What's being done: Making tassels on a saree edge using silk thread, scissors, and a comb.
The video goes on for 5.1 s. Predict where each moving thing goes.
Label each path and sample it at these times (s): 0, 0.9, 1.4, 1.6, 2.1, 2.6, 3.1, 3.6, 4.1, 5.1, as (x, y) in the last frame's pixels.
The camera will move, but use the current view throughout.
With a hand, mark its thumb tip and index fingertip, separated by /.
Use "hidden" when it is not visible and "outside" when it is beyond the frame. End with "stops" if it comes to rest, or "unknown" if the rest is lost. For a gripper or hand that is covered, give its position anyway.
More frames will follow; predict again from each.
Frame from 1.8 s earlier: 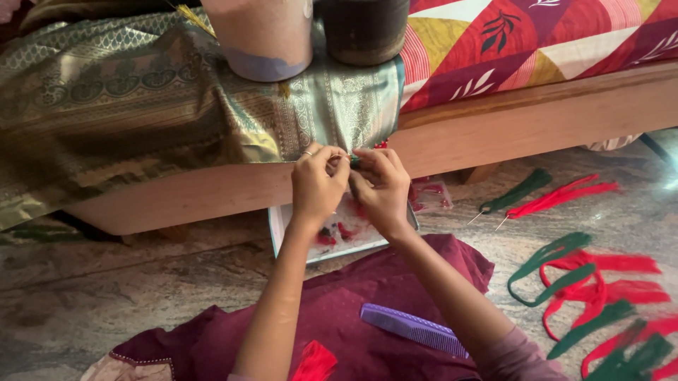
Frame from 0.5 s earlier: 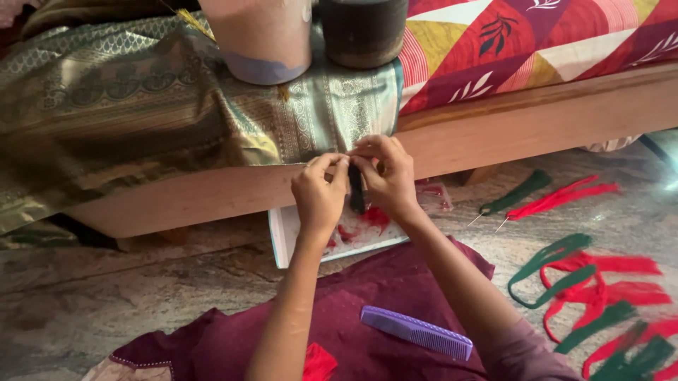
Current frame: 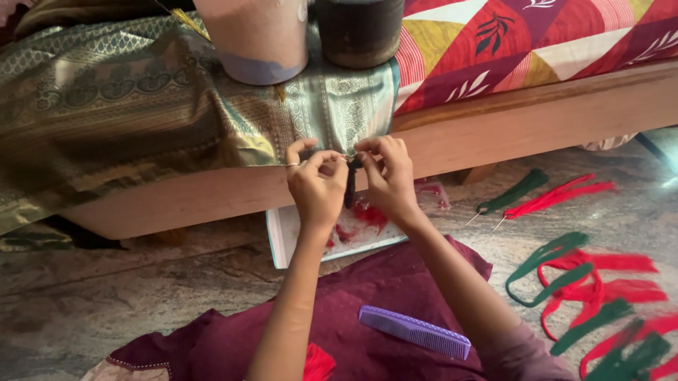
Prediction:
black-handled metal scissors: hidden hidden hidden hidden outside outside outside (450, 303) (413, 239) (427, 231)
dark green silk thread bundle: (351, 184) (360, 181) (354, 185) (352, 186) (353, 187) (353, 201) stops
green and gold silk saree: (199, 111) (203, 112) (204, 110) (204, 109) (221, 123) stops
left hand: (341, 158)/(339, 158) (338, 144)/(350, 166) (351, 149)/(354, 157) (328, 155)/(341, 153) (342, 172)/(340, 178) (331, 173)/(333, 176) (328, 166)/(329, 168) (323, 171)/(323, 171) (328, 174)/(328, 175) (332, 160)/(335, 160)
right hand: (361, 155)/(355, 149) (370, 143)/(371, 143) (363, 151)/(365, 152) (363, 151)/(364, 153) (351, 187)/(354, 180) (387, 326)/(389, 325) outside (452, 320)/(455, 321) (429, 246)/(438, 255) (438, 250)/(447, 249)

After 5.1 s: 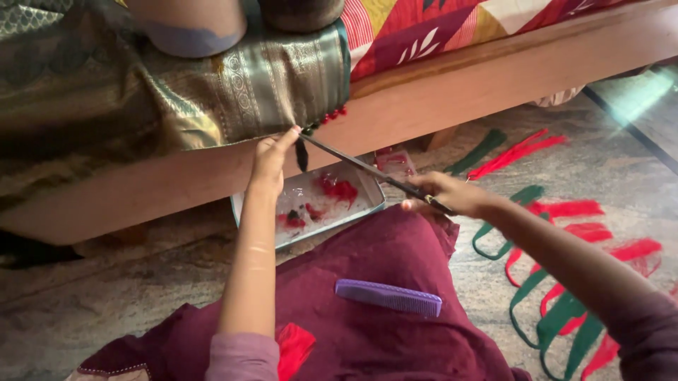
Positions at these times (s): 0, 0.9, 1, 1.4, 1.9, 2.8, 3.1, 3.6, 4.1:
black-handled metal scissors: (383, 177) (378, 136) (374, 134) (365, 133) (362, 138) (407, 347) hidden hidden hidden
dark green silk thread bundle: (302, 153) (303, 173) (301, 172) (300, 173) (299, 173) (290, 179) (306, 190) (327, 273) (316, 325)
green and gold silk saree: (151, 90) (151, 90) (151, 90) (151, 90) (151, 90) (151, 90) (151, 90) (151, 90) (171, 85)
left hand: (296, 132)/(299, 133) (297, 146)/(309, 148) (297, 147)/(309, 149) (298, 148)/(309, 149) (297, 149)/(308, 150) (286, 162)/(297, 164) (294, 174)/(304, 174) (278, 198)/(268, 201) (285, 139)/(290, 137)
right hand: (404, 206)/(414, 205) (410, 162)/(418, 143) (409, 153)/(409, 140) (398, 164)/(410, 140) (399, 170)/(411, 147) (422, 365)/(418, 340) (325, 228)/(327, 210) (335, 307)/(331, 314) (305, 314)/(304, 327)

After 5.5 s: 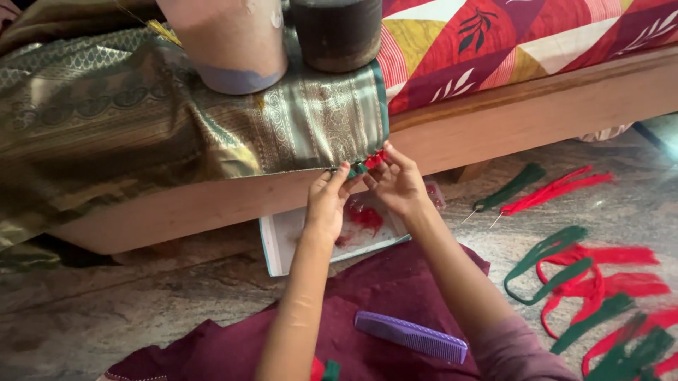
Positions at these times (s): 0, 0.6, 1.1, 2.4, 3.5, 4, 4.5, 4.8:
left hand: (342, 165)/(348, 168) (340, 174)/(340, 167) (358, 165)/(358, 171) (373, 177)/(371, 169) (343, 163)/(374, 152) (329, 161)/(319, 143) (314, 141)/(316, 141) (314, 140)/(316, 142)
right hand: (388, 144)/(379, 149) (363, 169)/(362, 171) (382, 158)/(380, 144) (377, 155)/(380, 132) (411, 147)/(396, 140) (400, 117)/(399, 124) (396, 111)/(395, 120) (395, 113)/(395, 123)

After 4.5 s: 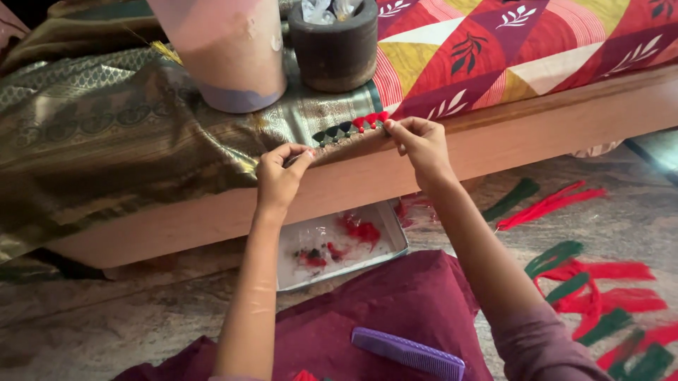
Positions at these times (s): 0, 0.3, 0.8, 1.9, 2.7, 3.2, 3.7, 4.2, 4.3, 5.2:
left hand: (310, 151)/(312, 151) (309, 150)/(312, 152) (309, 150)/(312, 152) (306, 147)/(309, 150) (306, 182)/(305, 187) (316, 176)/(322, 175) (338, 181)/(340, 180) (304, 165)/(334, 163) (306, 162)/(334, 161) (207, 241)/(236, 226)
right hand: (389, 123)/(389, 131) (389, 124)/(389, 134) (392, 124)/(387, 133) (406, 114)/(391, 132) (408, 142)/(406, 143) (390, 157)/(376, 160) (351, 176)/(354, 168) (368, 206)/(370, 193) (375, 213)/(376, 203) (337, 303)/(333, 297)

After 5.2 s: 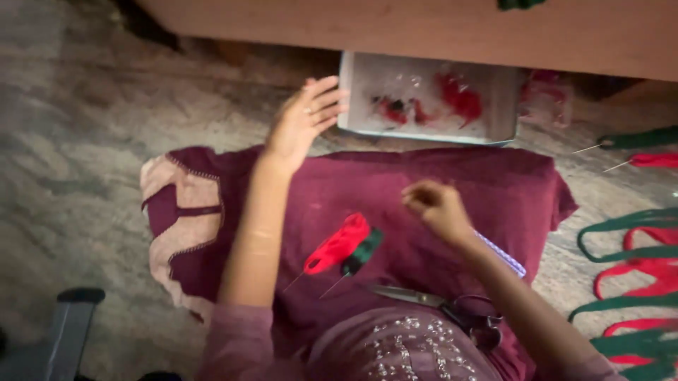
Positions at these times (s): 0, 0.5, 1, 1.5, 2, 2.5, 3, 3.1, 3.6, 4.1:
red silk thread bundle with needle: (337, 244) (345, 230) (451, 124) (434, 121) (441, 123) (449, 108) (436, 130) (443, 131) (445, 116) (450, 108)
left hand: (308, 84)/(337, 81) (292, 110)/(305, 100) (453, 41)/(448, 50) (452, 57)/(453, 63) stops
right hand: (406, 202)/(403, 194) (305, 286)/(294, 281) (459, 109)/(460, 94) (459, 81)/(454, 80) (458, 75)/(454, 72) (462, 65)/(456, 63) (453, 82)/(448, 77) (454, 83)/(450, 78) (457, 81)/(454, 76) (461, 73)/(457, 64)

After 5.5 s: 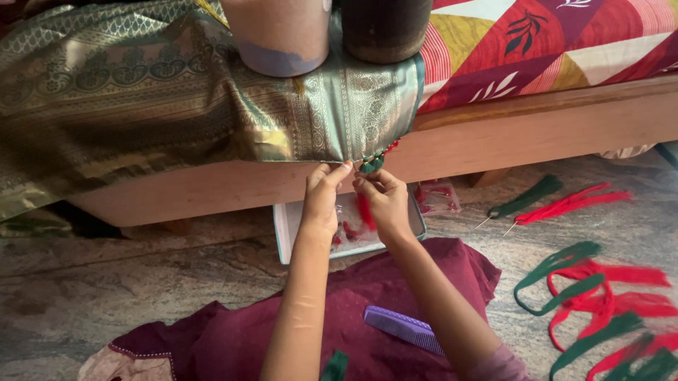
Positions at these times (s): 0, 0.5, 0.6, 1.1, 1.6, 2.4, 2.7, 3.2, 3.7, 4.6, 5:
red silk thread bundle with needle: (366, 210) (359, 205) (354, 205) (357, 211) (355, 196) (350, 190) (348, 176) (352, 125) (356, 124) (352, 191) (354, 196)
green and gold silk saree: (225, 103) (223, 102) (221, 103) (214, 112) (211, 108) (202, 104) (207, 100) stops
left hand: (347, 164)/(347, 168) (348, 164)/(349, 166) (349, 164)/(350, 166) (344, 151)/(353, 155) (337, 160)/(342, 170) (344, 158)/(354, 155) (336, 164)/(356, 154) (339, 167)/(357, 157) (348, 166)/(351, 155) (343, 175)/(330, 182) (341, 186)/(336, 172)
right hand: (359, 180)/(356, 176) (358, 177)/(362, 168) (362, 173)/(379, 158) (352, 172)/(347, 169) (356, 169)/(350, 168) (353, 131)/(350, 126) (360, 90)/(359, 89) (368, 36)/(368, 36) (386, 40)/(387, 41) (362, 173)/(351, 190) (345, 169)/(347, 184)

